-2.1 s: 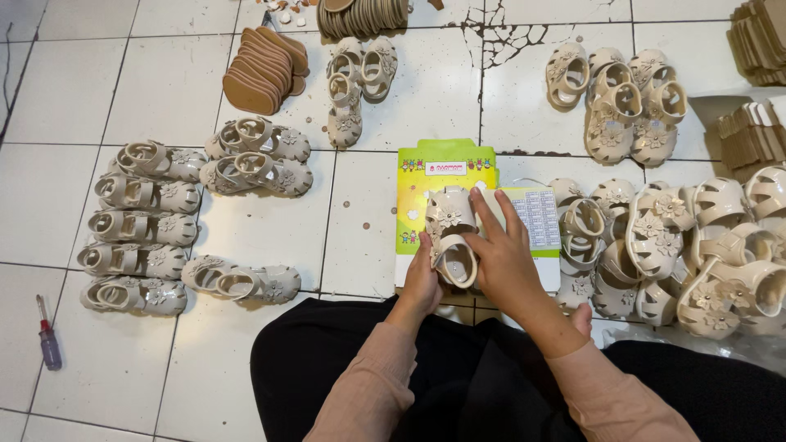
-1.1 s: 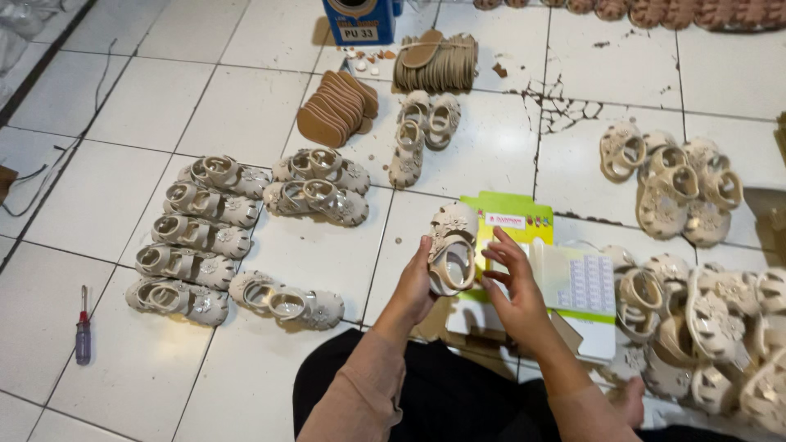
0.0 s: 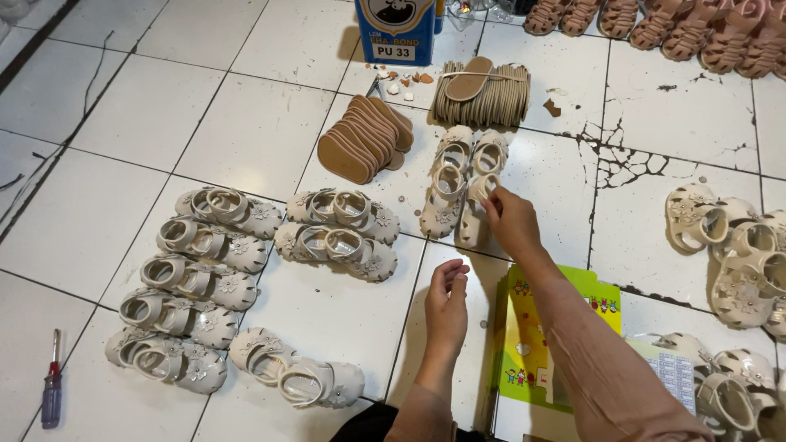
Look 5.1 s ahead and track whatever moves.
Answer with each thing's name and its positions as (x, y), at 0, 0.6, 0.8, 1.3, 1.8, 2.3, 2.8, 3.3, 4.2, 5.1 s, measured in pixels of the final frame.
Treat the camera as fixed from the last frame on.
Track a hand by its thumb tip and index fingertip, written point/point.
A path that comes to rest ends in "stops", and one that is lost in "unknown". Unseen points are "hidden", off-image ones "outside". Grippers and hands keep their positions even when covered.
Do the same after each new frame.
cream child's sandal with flower: outside outside outside outside outside outside (783, 425) outside (570, 359) (579, 364)
sheet of small label stickers: (657, 374) (657, 374) (657, 374) (657, 374) (657, 374) (657, 374) (657, 374) (657, 374) (611, 366) (606, 355)
left hand: (461, 276)/(462, 264) (460, 277)/(462, 265) (461, 277)/(463, 266) (462, 277)/(465, 266) (479, 294)/(480, 280) (527, 358)/(533, 343) (511, 353)/(514, 338) (520, 359)/(526, 344) (563, 385)/(520, 317) (572, 385)/(529, 321)
right hand: (483, 202)/(490, 203) (472, 199)/(486, 182) (461, 199)/(486, 164) (464, 200)/(488, 168) (638, 335)/(651, 299) (685, 395)/(684, 374) (773, 391)/outside outside/(778, 364) (624, 368)/(632, 355) (623, 355)/(646, 338)

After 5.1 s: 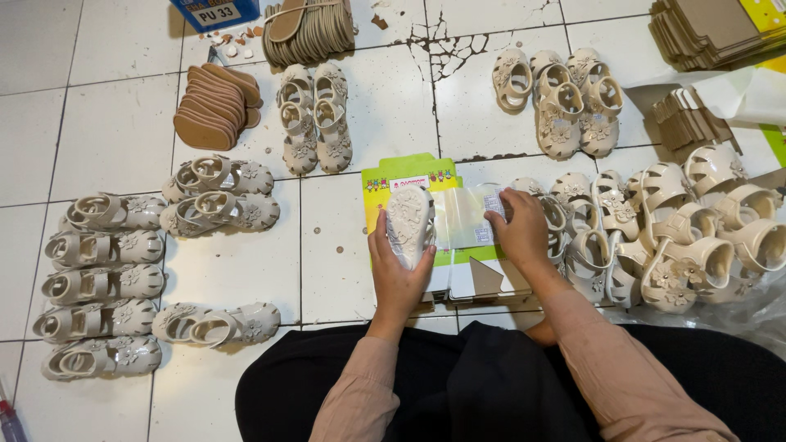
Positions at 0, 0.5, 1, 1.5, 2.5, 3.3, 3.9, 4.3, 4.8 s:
cream child's sandal with flower: (409, 225) (409, 224) (408, 223) (410, 224) (408, 223) (410, 223) (406, 223) (407, 235) (424, 241)
sheet of small label stickers: (461, 217) (460, 214) (459, 219) (461, 218) (462, 219) (469, 216) (463, 219) (465, 220) (489, 218)
left hand: (431, 248)/(382, 210) (431, 247)/(381, 209) (431, 247)/(381, 208) (431, 247)/(383, 209) (431, 247)/(381, 208) (431, 247)/(382, 209) (427, 244)/(380, 208) (399, 242)/(406, 222) (395, 241)/(429, 235)
right hand: (488, 216)/(502, 195) (492, 210)/(505, 200) (490, 212)/(500, 201) (488, 212)/(501, 197) (495, 212)/(497, 199) (492, 211)/(502, 207) (486, 224)/(492, 214) (483, 213)/(483, 204) (455, 247)/(435, 241)

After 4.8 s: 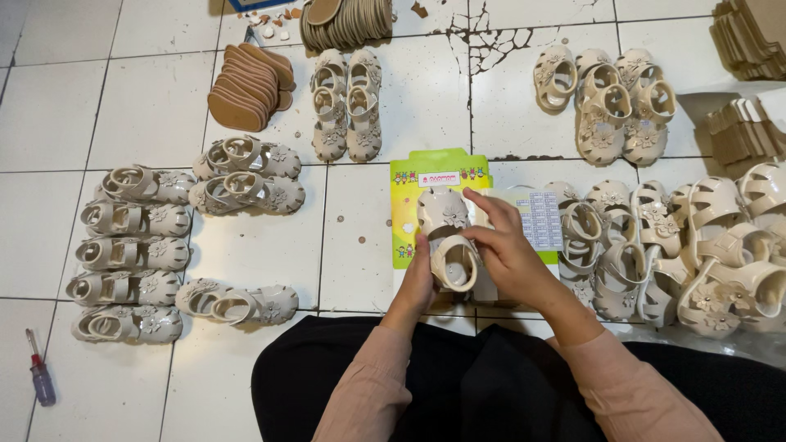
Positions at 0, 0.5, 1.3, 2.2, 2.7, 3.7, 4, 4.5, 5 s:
cream child's sandal with flower: (448, 238) (448, 238) (449, 240) (450, 241) (450, 241) (423, 227) (427, 230) (410, 225) (409, 83)
left hand: (418, 236)/(452, 232) (418, 237)/(453, 232) (421, 238)/(452, 234) (422, 238)/(453, 234) (421, 238)/(451, 233) (391, 231)/(439, 224) (395, 226)/(440, 226) (385, 223)/(412, 223) (351, 188)/(359, 179)
right hand: (481, 247)/(462, 239) (482, 250)/(461, 243) (479, 251)/(460, 245) (467, 253)/(461, 243) (471, 257)/(458, 245) (445, 278)/(451, 272) (438, 286)/(445, 285) (435, 281)/(429, 255) (422, 91)/(426, 92)

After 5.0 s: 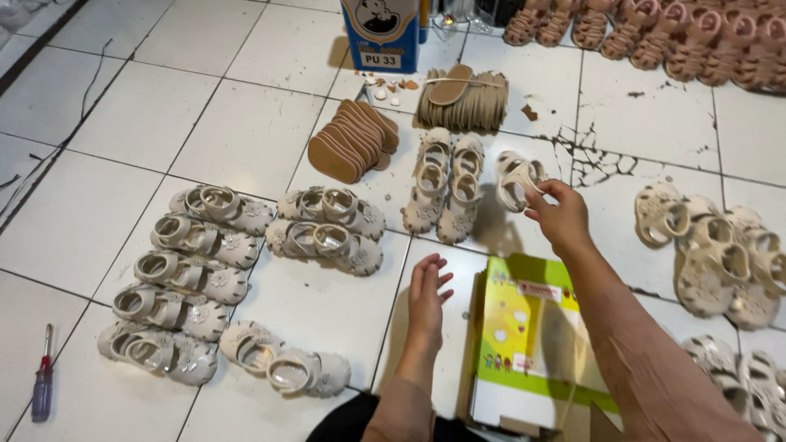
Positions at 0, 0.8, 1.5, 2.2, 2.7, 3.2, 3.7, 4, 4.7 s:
cream child's sandal with flower: (519, 182) (498, 170) stops
cream child's sandal with flower: outside outside outside outside outside outside outside (732, 396) (525, 340)
sheet of small label stickers: (600, 360) (600, 360) (600, 360) (600, 360) (600, 360) (600, 360) (600, 360) (600, 360) (574, 346)
left hand: (433, 266)/(440, 257) (447, 282)/(454, 275) (530, 392)/(547, 365) (517, 380)/(526, 354) (515, 384)/(522, 359) (509, 389)/(513, 364) (511, 386)/(515, 363) (541, 391)/(539, 357) (493, 333)/(508, 324)
right hand: (527, 192)/(529, 192) (649, 305)/(656, 267) (718, 382)/(731, 361) (755, 410)/(774, 421) outside outside outside (707, 380)/(701, 344) (586, 361)/(595, 351)

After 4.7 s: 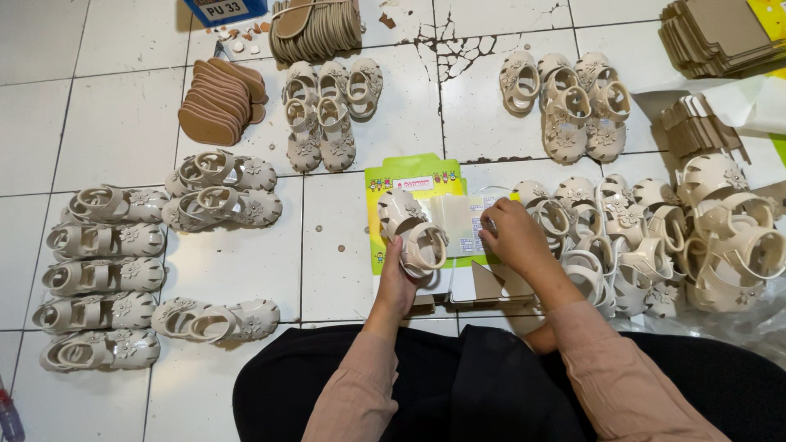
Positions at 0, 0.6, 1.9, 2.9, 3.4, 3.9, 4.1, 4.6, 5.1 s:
cream child's sandal with flower: (411, 232) (411, 232) (411, 233) (428, 243) (427, 243) (427, 244) (426, 244) (428, 248) (424, 241)
left hand: (395, 238)/(413, 226) (396, 237)/(412, 225) (396, 238)/(409, 223) (400, 242)/(432, 238) (401, 243)/(431, 237) (401, 244)/(431, 238) (401, 244)/(430, 239) (399, 243)/(433, 240) (400, 230)/(433, 227)
right hand: (481, 235)/(486, 224) (482, 234)/(485, 224) (480, 228)/(486, 223) (463, 250)/(439, 242) (450, 256)/(441, 245) (451, 255)/(441, 243) (451, 256)/(438, 251) (463, 257)/(450, 258) (448, 257)/(438, 226)

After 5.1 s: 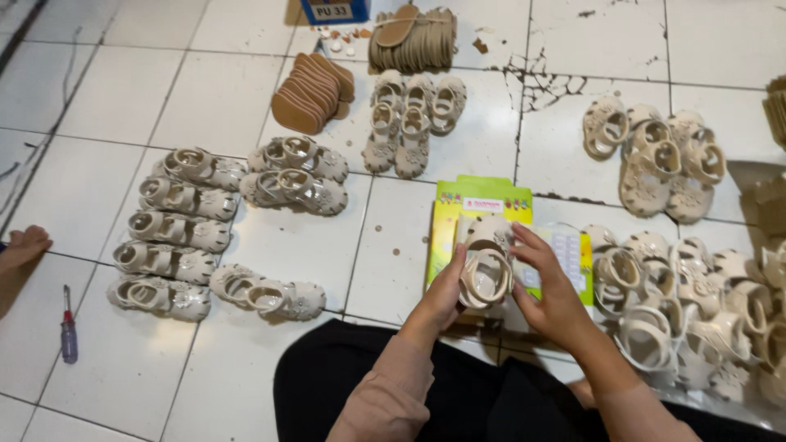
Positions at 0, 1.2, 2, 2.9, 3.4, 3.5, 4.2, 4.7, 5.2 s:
cream child's sandal with flower: (488, 262) (450, 151) (448, 142) stops
cream child's sandal with flower: (613, 262) (613, 262) (613, 262) (659, 218) (526, 240) (517, 252) (448, 262) (468, 260) (468, 258)
cream child's sandal with flower: hidden hidden hidden (615, 285) (564, 324) (562, 331) (504, 362) stops
sheet of small label stickers: (528, 254) (528, 254) (528, 254) (517, 261) stops
left hand: (459, 246)/(491, 250) (412, 218)/(421, 212) (457, 236)/(458, 224) (481, 293)/(482, 275) (478, 279)/(476, 257) (488, 281)/(480, 251) (414, 250)/(451, 238) (470, 268)/(452, 229) (468, 266)/(450, 229)
right hand: (511, 283)/(508, 250) (440, 127)/(453, 132) (644, 289)/(650, 276) (652, 258)/(667, 254) (570, 264)/(542, 261) (556, 273)/(527, 272) (498, 312)/(497, 301) (528, 267)/(555, 240) (532, 271)/(556, 249)

